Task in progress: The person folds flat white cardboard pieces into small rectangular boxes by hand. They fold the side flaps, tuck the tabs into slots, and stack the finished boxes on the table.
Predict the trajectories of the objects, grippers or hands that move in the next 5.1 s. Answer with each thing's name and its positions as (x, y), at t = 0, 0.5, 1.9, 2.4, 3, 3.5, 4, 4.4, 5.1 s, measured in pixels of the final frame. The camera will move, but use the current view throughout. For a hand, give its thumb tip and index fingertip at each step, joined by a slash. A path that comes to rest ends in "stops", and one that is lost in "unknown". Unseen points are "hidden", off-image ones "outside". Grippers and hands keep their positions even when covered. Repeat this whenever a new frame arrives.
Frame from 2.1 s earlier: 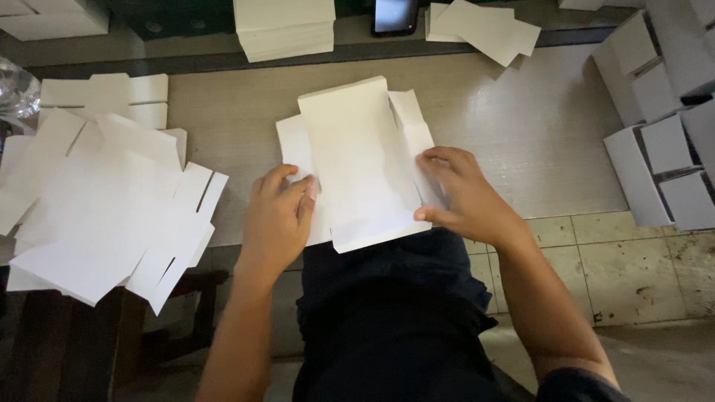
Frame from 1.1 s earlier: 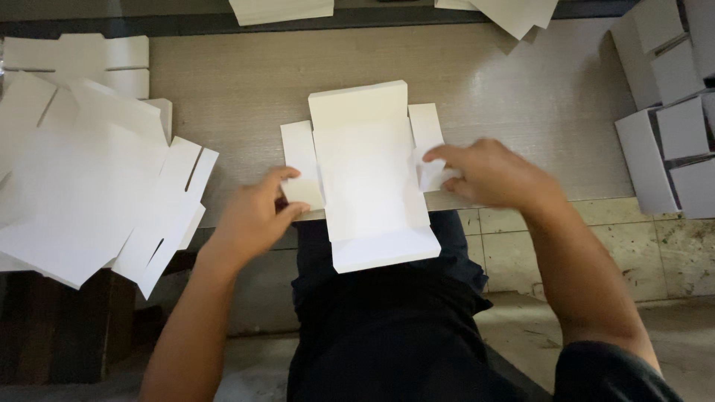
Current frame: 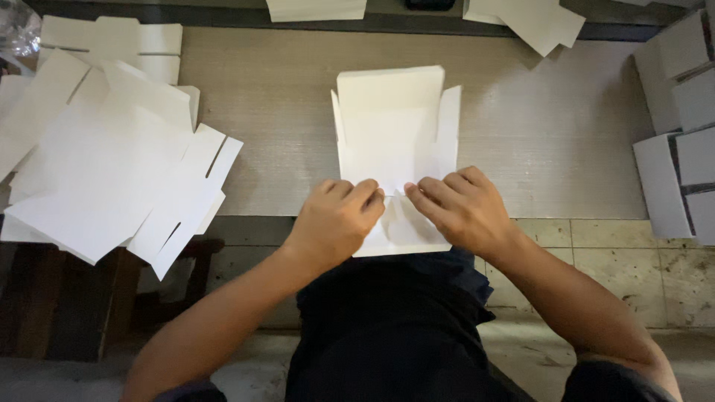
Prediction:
white cardboard box (folded from a flat blank): (394, 159) (407, 163) (407, 173) (397, 139) (381, 138) (394, 149) (400, 143) (391, 138) (407, 152)
left hand: (369, 202)/(376, 200) (375, 213)/(373, 213) (360, 194)/(350, 155) (351, 172)/(309, 127) (354, 188)/(360, 187) (387, 204)/(393, 201) (387, 204)/(396, 203) (360, 195)/(358, 190) (381, 201)/(381, 204)
right hand: (420, 195)/(414, 191) (412, 209)/(410, 201) (364, 238)/(370, 190) (374, 208)/(370, 203) (376, 213)/(392, 204) (417, 224)/(418, 212) (407, 220)/(415, 184) (437, 189)/(444, 174) (411, 217)/(412, 215)

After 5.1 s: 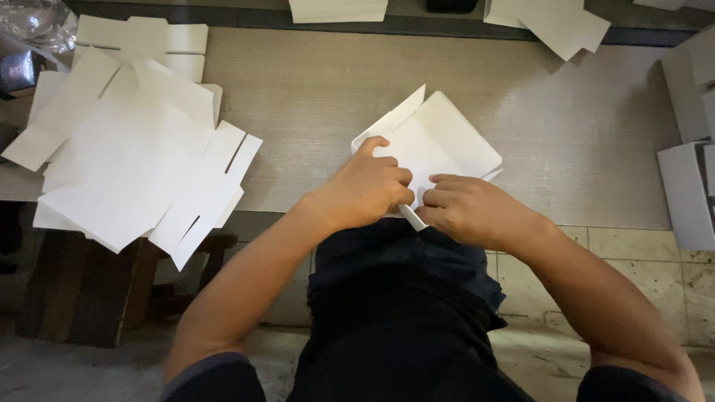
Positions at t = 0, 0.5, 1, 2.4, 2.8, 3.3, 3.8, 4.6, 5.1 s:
white cardboard box (folded from a flat blank): (425, 154) (427, 155) (431, 152) (432, 140) (428, 136) (425, 157) (419, 172) (413, 169) (413, 162)
left hand: (397, 202)/(397, 205) (395, 197)/(394, 201) (402, 196)/(398, 196) (400, 198)/(395, 175) (426, 185)/(411, 187) (396, 180)/(384, 178) (386, 196)/(366, 180) (395, 195)/(371, 177) (393, 170)/(394, 162)
right hand: (427, 219)/(427, 217) (432, 218)/(432, 209) (434, 222)/(428, 204) (461, 199)/(455, 194) (435, 174)/(439, 169) (457, 179)/(494, 149) (490, 170)/(461, 149) (432, 161)/(460, 149) (436, 141)/(427, 143)

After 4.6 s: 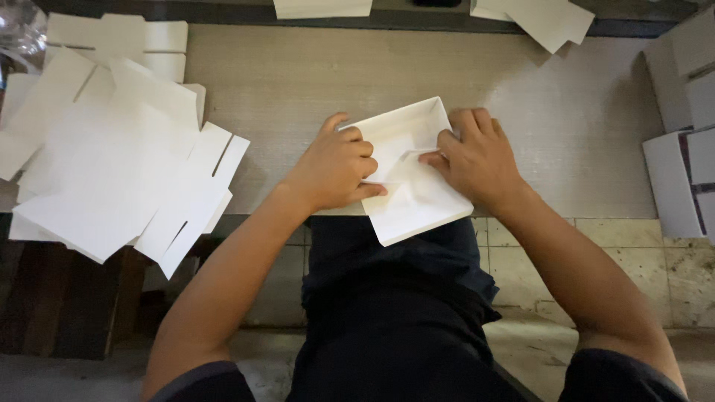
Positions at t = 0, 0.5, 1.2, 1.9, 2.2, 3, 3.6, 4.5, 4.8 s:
white cardboard box (folded from a flat blank): (404, 168) (404, 161) (409, 156) (412, 165) (413, 165) (413, 164) (413, 157) (409, 154) (410, 149)
left hand: (386, 194)/(362, 177) (384, 170)/(385, 162) (383, 189)/(382, 192) (355, 198)/(346, 172) (363, 188)/(360, 131) (370, 181)/(361, 138) (371, 199)/(362, 131) (378, 184)/(361, 133) (366, 178)/(356, 133)
right hand: (423, 159)/(450, 146) (426, 139)/(417, 141) (423, 187)/(418, 181) (423, 186)/(402, 180) (415, 179)/(410, 181) (415, 184)/(405, 177) (412, 189)/(423, 181) (369, 227)/(376, 171) (366, 205)/(372, 169)

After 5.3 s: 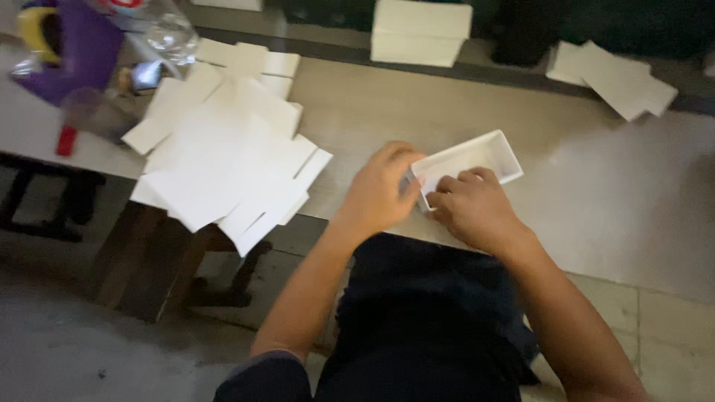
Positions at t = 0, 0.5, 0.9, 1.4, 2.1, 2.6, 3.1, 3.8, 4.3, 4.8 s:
white cardboard box (folded from a flat blank): (466, 170) (476, 177) (494, 190) (498, 191) (487, 180) (478, 183) (458, 185) (463, 186) (469, 186) (472, 175)
left hand: (419, 180)/(425, 158) (436, 212)/(443, 216) (457, 219)/(467, 224) (456, 232)/(461, 237) (464, 214)/(457, 214) (449, 207)/(440, 205) (461, 230)/(458, 223) (450, 230)/(451, 222) (453, 228)/(454, 219) (453, 204)/(471, 178)
right hand: (436, 215)/(436, 206) (460, 230)/(469, 200) (480, 246)/(496, 212) (478, 246)/(489, 210) (474, 212)/(479, 209) (514, 211)/(523, 211) (473, 252)/(483, 234) (469, 232)/(477, 236) (482, 246)/(478, 240) (482, 218)/(475, 204)

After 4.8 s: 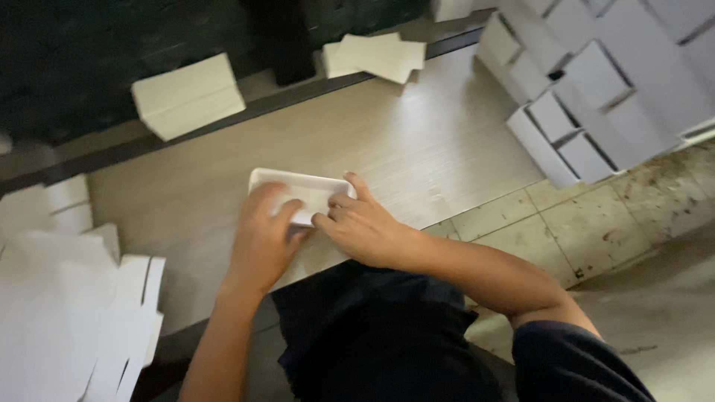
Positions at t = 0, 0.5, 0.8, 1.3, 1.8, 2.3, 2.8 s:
white rectangular insert card: (378, 58) (378, 58) (378, 58) (386, 57) (313, 187) (306, 194) (310, 194)
left hand: (303, 232)/(300, 203) (299, 232)/(245, 171) (298, 225)/(258, 178) (292, 228)/(238, 176) (290, 236)/(230, 174) (290, 237)/(234, 175) (290, 234)/(254, 183)
right hand: (334, 229)/(321, 220) (333, 207)/(309, 161) (332, 141)/(329, 101) (408, 69)/(407, 69) (338, 181)/(331, 190) (330, 201)/(324, 197) (299, 245)/(281, 207)

